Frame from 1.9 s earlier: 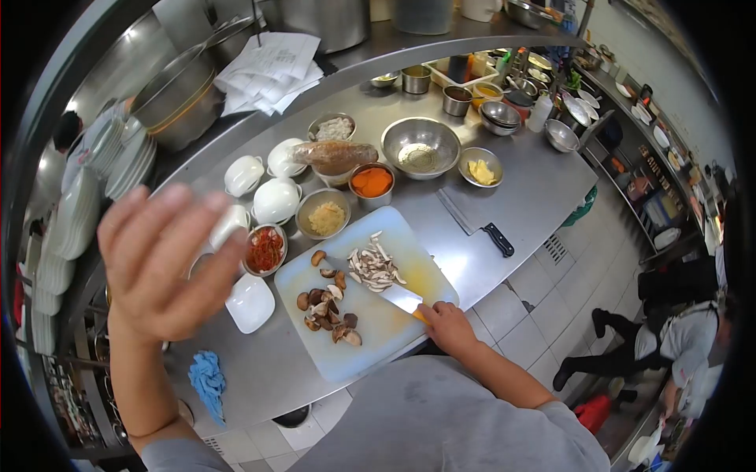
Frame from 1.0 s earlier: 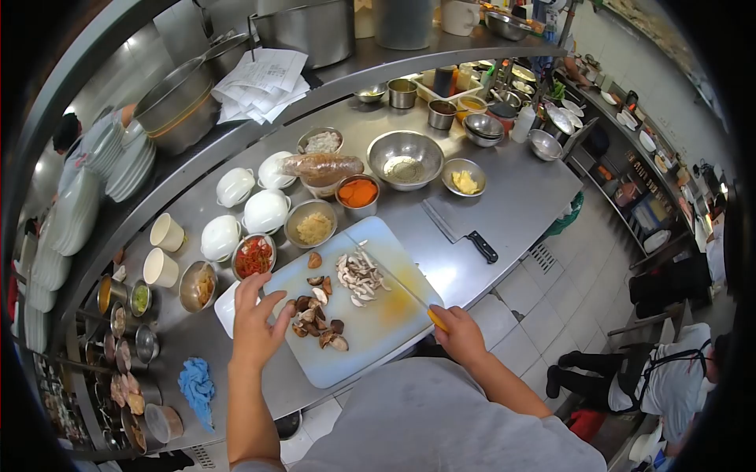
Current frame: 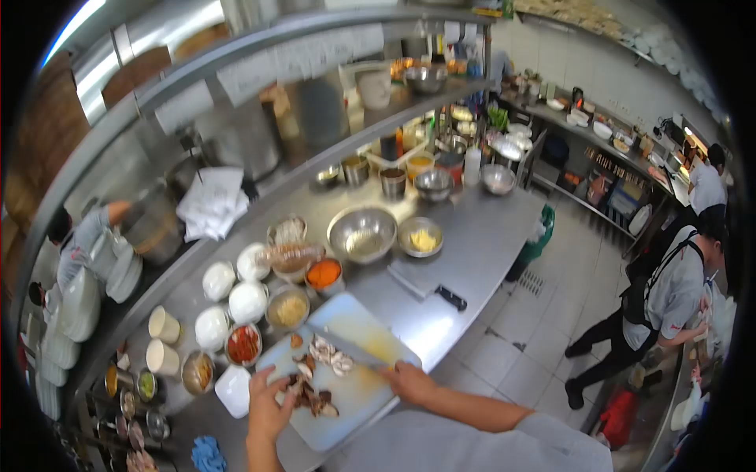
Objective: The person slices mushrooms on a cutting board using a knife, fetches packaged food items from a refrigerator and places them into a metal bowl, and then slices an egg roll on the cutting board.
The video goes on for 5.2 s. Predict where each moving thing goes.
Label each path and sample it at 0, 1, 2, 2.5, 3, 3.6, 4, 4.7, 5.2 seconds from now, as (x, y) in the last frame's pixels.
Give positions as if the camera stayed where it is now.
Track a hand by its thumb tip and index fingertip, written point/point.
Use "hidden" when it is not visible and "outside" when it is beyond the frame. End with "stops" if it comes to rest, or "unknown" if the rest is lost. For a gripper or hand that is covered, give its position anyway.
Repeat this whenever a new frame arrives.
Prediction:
chef's knife with yellow handle: (360, 355) (375, 360) stops
cleaver with black handle: (423, 284) (423, 284) (423, 284) (423, 284) (423, 284) (437, 289) (497, 263) (491, 254) (487, 253)
small round white bowl: hidden hidden hidden hidden hidden (413, 321) (422, 291) stops
small steel bowl: (421, 237) (421, 237) (421, 237) (421, 237) (421, 237) (421, 237) (421, 237) (382, 275) (340, 293)
yellow egg roll: (423, 241) (423, 241) (423, 241) (423, 241) (423, 241) (423, 241) (423, 241) (382, 282) (346, 305)
left hand: (293, 393)/(286, 380) (179, 321)/(170, 288) (47, 214)/(44, 213) (115, 283)/(111, 275) (99, 280)/(97, 272) (419, 314)/(415, 312) (441, 285)/(432, 277) (371, 288)/(362, 284) (330, 315)/(318, 289)
right hand: (393, 383)/(379, 367) (426, 369)/(429, 351) (458, 376)/(462, 362) (449, 385)/(453, 371) (451, 381)/(452, 368) (470, 298)/(470, 288) (524, 272)/(525, 269) (514, 270)/(516, 268) (512, 268)/(513, 265)

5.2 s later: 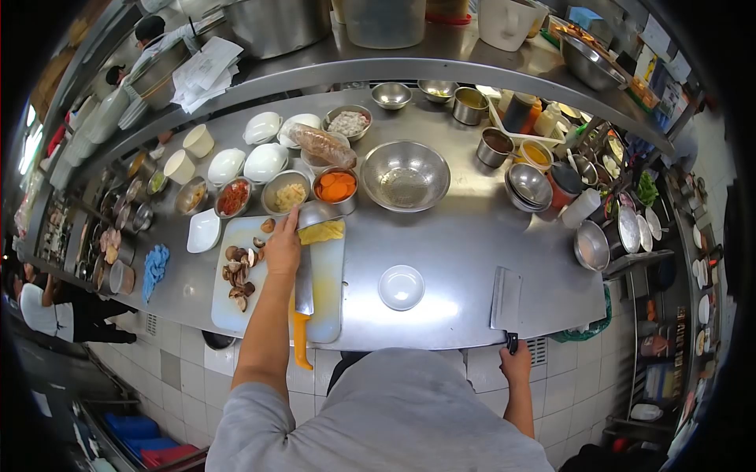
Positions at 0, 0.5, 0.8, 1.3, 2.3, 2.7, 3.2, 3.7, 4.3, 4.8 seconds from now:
chef's knife with yellow handle: (304, 301) (304, 301) (304, 301) (300, 298) (292, 292) (266, 307) (209, 293) (215, 297) stops
cleaver with black handle: (507, 307) (513, 307) (513, 302) (514, 315) (369, 273) (359, 258) (353, 260) (343, 247) (338, 232) (336, 235)
small steel bowl: (317, 219) (360, 219) (450, 256) stops
left hand: (292, 232)/(296, 201) (339, 239)/(333, 218) (434, 257)/(431, 253) (344, 195)/(338, 193) (283, 341)/(276, 323) (257, 342)/(250, 321) (206, 329)/(202, 312) (215, 311)/(205, 301) (324, 237)/(321, 221) (323, 229)/(324, 219)
right hand: (506, 347)/(511, 345) (509, 346)/(516, 340) (514, 342)/(523, 336) (511, 354)/(520, 350) (389, 316)/(398, 298) (372, 302)/(381, 280) (360, 305)/(369, 279) (352, 284)/(350, 255) (350, 276)/(345, 249) (351, 274)/(344, 247)

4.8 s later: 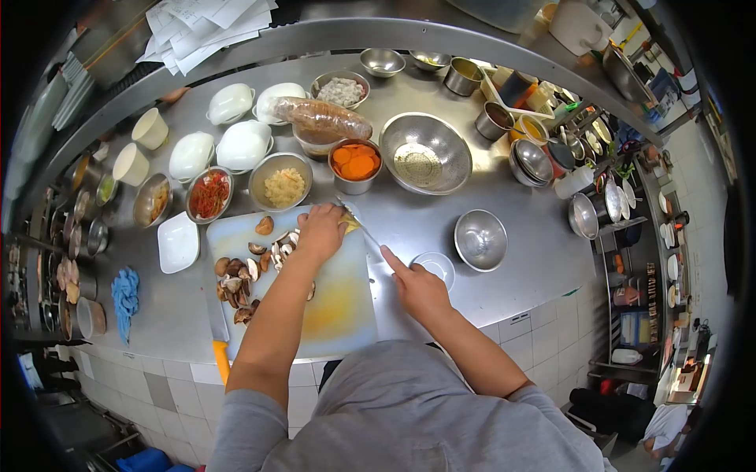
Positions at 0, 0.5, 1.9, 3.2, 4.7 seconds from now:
cleaver with black handle: (365, 231) (358, 226) (344, 231) (331, 235) (319, 247)
yellow egg roll: (347, 222) (345, 219) (343, 224) (329, 230) (331, 233)
left hand: (343, 224)/(342, 212) (342, 223)/(339, 213) (328, 227)/(330, 223) (304, 252)/(297, 229) (299, 243)/(304, 240)
right hand: (397, 276)/(386, 246) (392, 273)/(380, 243) (379, 280)/(367, 249) (366, 288)/(355, 255) (355, 292)/(341, 261)

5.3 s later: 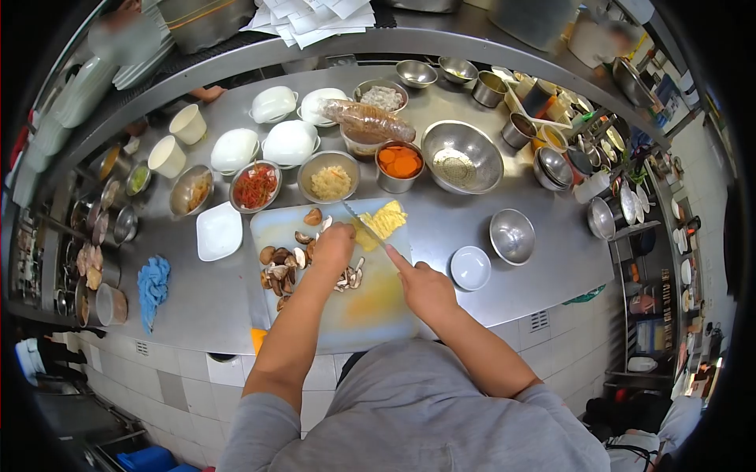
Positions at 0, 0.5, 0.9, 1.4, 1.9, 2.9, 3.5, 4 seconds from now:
cleaver with black handle: (371, 232) (368, 233) (365, 235) (364, 241) (372, 235) (402, 209) (413, 205) (412, 218)
left hand: (349, 234)/(351, 235) (352, 238)/(352, 235) (351, 238)/(351, 236) (351, 240)/(350, 237) (352, 244)/(351, 236) (360, 225)/(356, 209) (360, 228)/(354, 210) (365, 233)/(355, 222)
right hand: (403, 278)/(390, 247) (407, 283)/(391, 249) (401, 282)/(387, 251) (402, 289)/(387, 258) (407, 283)/(395, 253) (432, 262)/(420, 228) (440, 253)/(431, 223) (444, 269)/(429, 237)

